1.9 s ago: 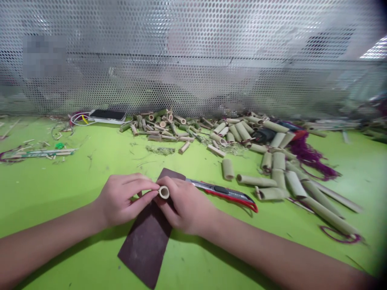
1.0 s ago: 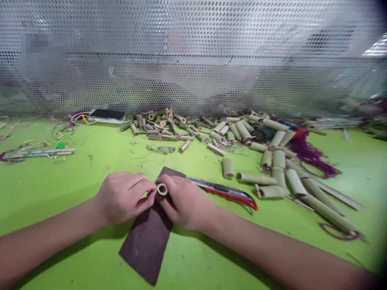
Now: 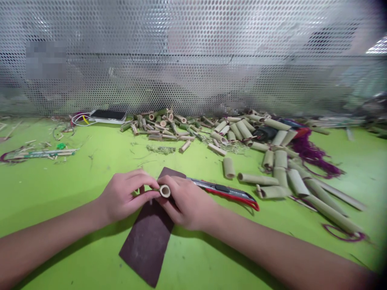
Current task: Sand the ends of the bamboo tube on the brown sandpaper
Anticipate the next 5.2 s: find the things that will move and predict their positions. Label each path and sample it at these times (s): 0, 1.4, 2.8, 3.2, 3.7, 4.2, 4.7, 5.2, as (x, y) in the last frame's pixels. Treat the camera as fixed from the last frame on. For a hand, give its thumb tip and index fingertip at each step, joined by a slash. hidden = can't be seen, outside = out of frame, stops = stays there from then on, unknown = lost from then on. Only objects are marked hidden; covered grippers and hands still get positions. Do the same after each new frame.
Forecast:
short green bamboo tube: (163, 191) (165, 197) (163, 191) (166, 196) (166, 199) (165, 201) (164, 200) (164, 197)
left hand: (158, 192)/(158, 190) (164, 200)/(161, 197) (138, 159)/(136, 161) (159, 200)/(160, 196) (165, 203)/(162, 201) (163, 200)/(160, 204) (162, 200)/(162, 203) (162, 197)/(162, 201)
right hand: (157, 196)/(157, 194) (161, 204)/(157, 198) (159, 197)/(156, 190) (160, 207)/(164, 203) (162, 211)/(166, 205) (159, 211)/(163, 205) (160, 210)/(161, 204) (158, 208)/(158, 202)

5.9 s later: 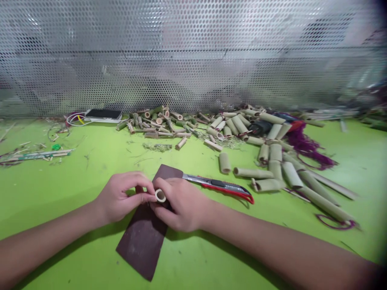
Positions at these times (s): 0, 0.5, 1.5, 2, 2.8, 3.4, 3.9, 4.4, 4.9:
short green bamboo tube: (159, 195) (159, 196) (160, 198) (160, 196) (160, 194) (161, 185) (161, 191) stops
left hand: (158, 195)/(156, 197) (158, 197)/(157, 197) (152, 196)/(153, 202) (156, 196)/(156, 195) (152, 191)/(152, 198) (143, 171)/(144, 174) (154, 191)/(157, 191) (153, 192)/(156, 194) (151, 190)/(153, 195)
right hand: (154, 206)/(156, 200) (154, 206)/(156, 201) (156, 206)/(159, 202) (155, 203)/(158, 199) (152, 200)/(158, 199) (156, 192)/(154, 183) (160, 200)/(161, 195) (158, 200)/(160, 195) (158, 196)/(159, 193)

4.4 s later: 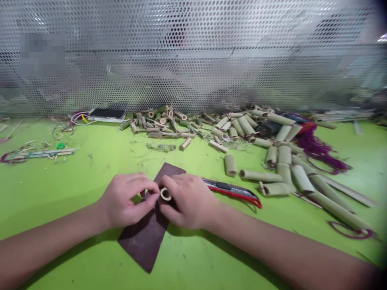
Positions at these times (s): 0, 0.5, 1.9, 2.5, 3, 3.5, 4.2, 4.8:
short green bamboo tube: (164, 193) (164, 191) (163, 189) (157, 213) (154, 213) (149, 226) (151, 229) (160, 187)
left hand: (157, 193)/(160, 196) (155, 191)/(156, 196) (152, 224)/(162, 179) (149, 227)/(159, 178) (139, 240)/(158, 178) (139, 237)/(159, 178) (143, 241)/(162, 177) (140, 242)/(160, 176)
right hand: (161, 201)/(163, 196) (161, 197)/(162, 194) (159, 204)/(166, 207) (160, 209)/(167, 211) (157, 213)/(155, 208) (154, 215)/(155, 209) (158, 216)/(157, 210) (159, 205)/(156, 198)

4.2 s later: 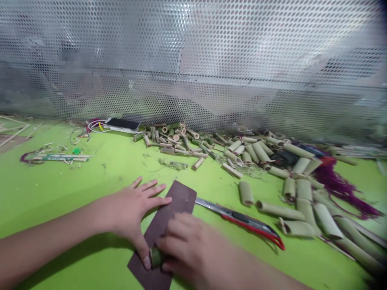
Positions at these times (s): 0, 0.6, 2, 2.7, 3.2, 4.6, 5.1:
short green bamboo tube: (160, 256) (171, 208) (169, 225) (164, 243) (167, 231) (166, 220) (166, 232)
left hand: (152, 270)/(172, 197) (148, 270)/(170, 195) (152, 271)/(171, 195) (153, 271)/(172, 194) (153, 276)/(169, 195) (164, 243)/(172, 179) (212, 120)/(231, 120)
right hand: (168, 241)/(166, 233) (169, 228)/(166, 220) (171, 229)/(168, 223) (171, 229)/(167, 224) (169, 233)/(166, 225) (169, 222)/(159, 203) (216, 133)/(196, 126)

